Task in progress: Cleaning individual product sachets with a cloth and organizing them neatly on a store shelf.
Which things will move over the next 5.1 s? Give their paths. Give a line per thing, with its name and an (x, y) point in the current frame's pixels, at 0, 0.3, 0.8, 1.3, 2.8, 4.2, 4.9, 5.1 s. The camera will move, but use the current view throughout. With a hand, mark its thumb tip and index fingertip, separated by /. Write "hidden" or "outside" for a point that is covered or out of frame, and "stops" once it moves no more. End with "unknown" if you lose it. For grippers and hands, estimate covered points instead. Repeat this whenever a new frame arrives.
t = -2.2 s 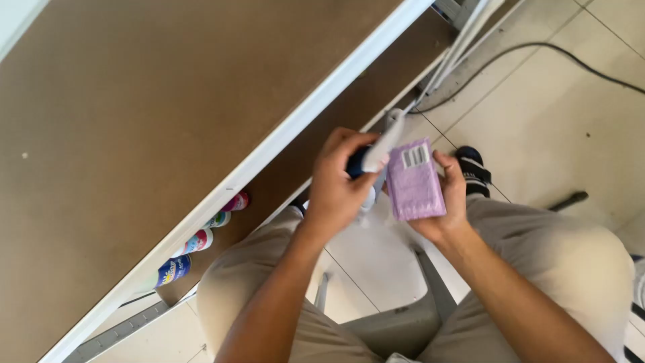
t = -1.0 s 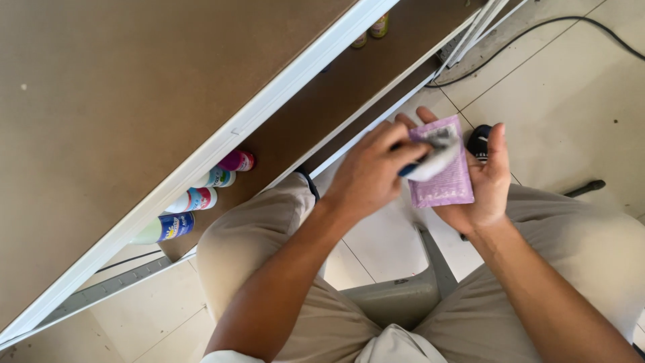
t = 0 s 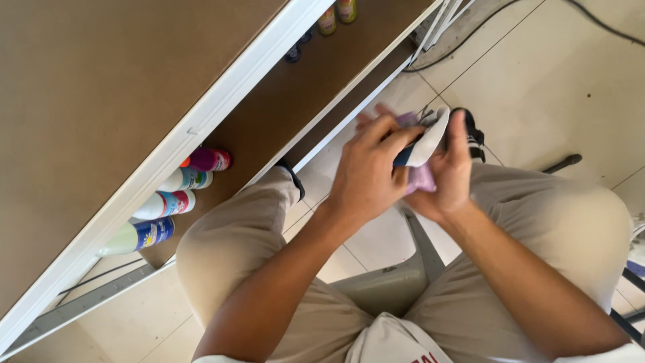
white, grey and blue cloth: (423, 141) (394, 154) (420, 165) (428, 169) (419, 131) (469, 158) (377, 114) (393, 131)
purple Downy sachet: (417, 171) (415, 150) (417, 113) (422, 114) (448, 140) (438, 178) (438, 138) (428, 135)
left hand: (405, 159)/(424, 132) (406, 133)/(398, 122) (425, 147)/(429, 134) (426, 157)/(432, 136) (412, 133)/(422, 107) (454, 147)/(464, 145) (382, 106)/(376, 95) (403, 122)/(407, 115)
right hand: (464, 116)/(385, 107) (451, 131)/(390, 119) (481, 118)/(440, 70) (488, 117)/(435, 71) (506, 121)/(427, 89) (492, 126)/(417, 97) (464, 142)/(426, 113) (436, 136)/(439, 82)

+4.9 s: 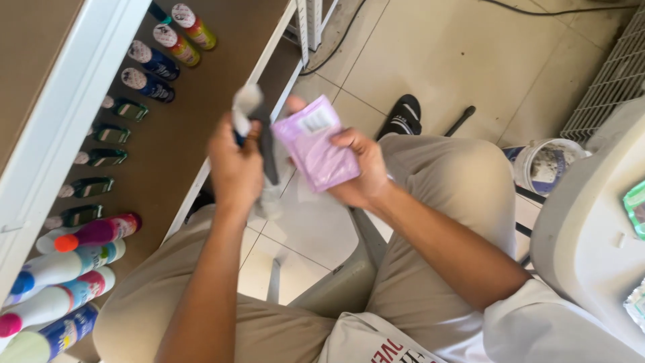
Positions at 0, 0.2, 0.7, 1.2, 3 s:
white, grey and blue cloth: (256, 136) (275, 149) (320, 138) (309, 128) (259, 130)
purple Downy sachet: (316, 143) (306, 143) (316, 119) (315, 134) outside
left hand: (258, 128)/(248, 118) (281, 137)/(282, 129) (303, 148)/(316, 130) (290, 137)/(304, 119) (261, 128)/(253, 109)
right hand: (336, 140)/(299, 122) (310, 143)/(299, 91) (322, 121)/(309, 118) (330, 121)/(309, 136) (377, 13)/outside

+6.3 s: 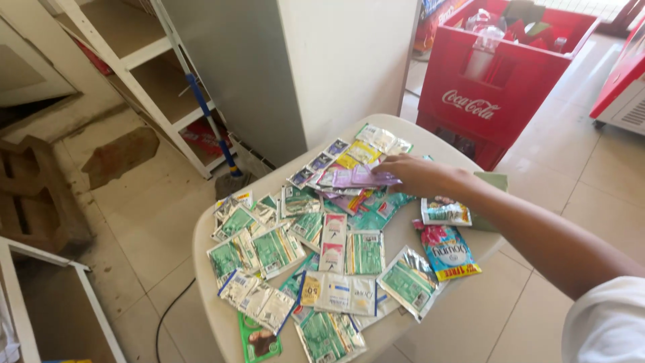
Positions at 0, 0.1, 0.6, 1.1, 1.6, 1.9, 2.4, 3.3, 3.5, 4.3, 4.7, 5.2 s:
purple Downy sachet: (369, 177) (371, 180) (365, 180) outside outside outside outside outside outside outside outside outside
right hand: (388, 192)/(374, 173) (392, 192)/(375, 172) (385, 171)/(369, 173) outside outside outside outside outside outside outside outside outside

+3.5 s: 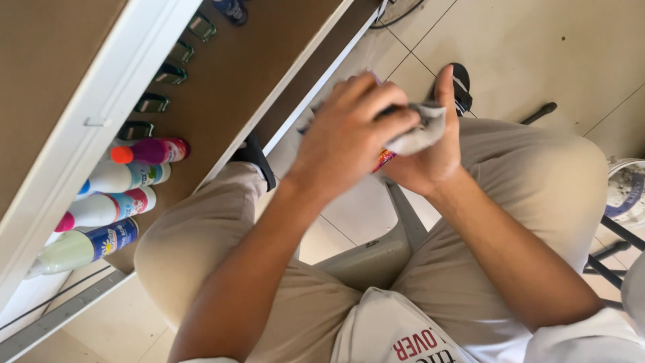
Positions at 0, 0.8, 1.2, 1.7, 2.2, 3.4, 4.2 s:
white, grey and blue cloth: (415, 129) (432, 137) (370, 86) (360, 111) (356, 114) (389, 106) (388, 104)
purple Downy sachet: (385, 157) (387, 91) (405, 101) (405, 102) (394, 114) (412, 100) hidden
left hand: (388, 129)/(410, 115) (404, 151)/(430, 129) (359, 105)/(367, 73) (367, 80)/(356, 74) (356, 76)/(345, 73) (404, 103)/(384, 86) (398, 97)/(381, 79)
right hand: (454, 67)/(362, 83) (482, 70)/(388, 67) (467, 71)/(385, 60) (455, 85)/(391, 57) (449, 92)/(381, 72) (447, 83)/(390, 62) (442, 97)/(382, 70)

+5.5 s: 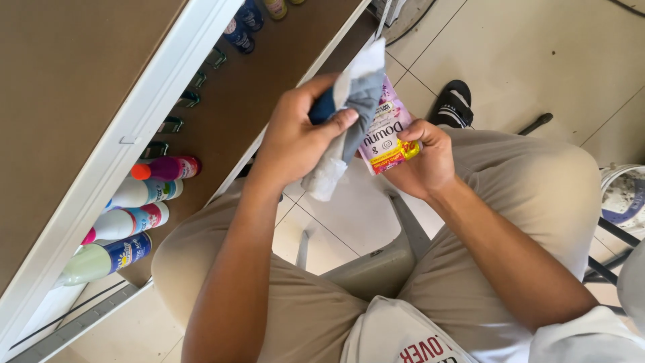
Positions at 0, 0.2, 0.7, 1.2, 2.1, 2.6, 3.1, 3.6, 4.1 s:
white, grey and blue cloth: (349, 113) (349, 107) (422, 162) (367, 120) (400, 145) (389, 132) (384, 126) (386, 102) (396, 104)
purple Downy sachet: (386, 129) (382, 112) (399, 107) (395, 104) (387, 97) (414, 116) (423, 116) (402, 139) (399, 155)
left hand: (354, 117)/(350, 82) (348, 111)/(346, 83) (379, 181)/(410, 154) (378, 115)/(359, 104) (405, 137)/(392, 122) (393, 126)/(382, 110) (386, 125)/(377, 104) (356, 121)/(383, 98) (372, 125)/(397, 94)
right hand: (404, 137)/(365, 109) (398, 117)/(377, 83) (444, 79)/(396, 55) (421, 104)/(375, 82) (451, 90)/(409, 55) (419, 114)/(407, 60) (451, 106)/(403, 65) (435, 108)/(390, 101) (409, 139)/(391, 115)

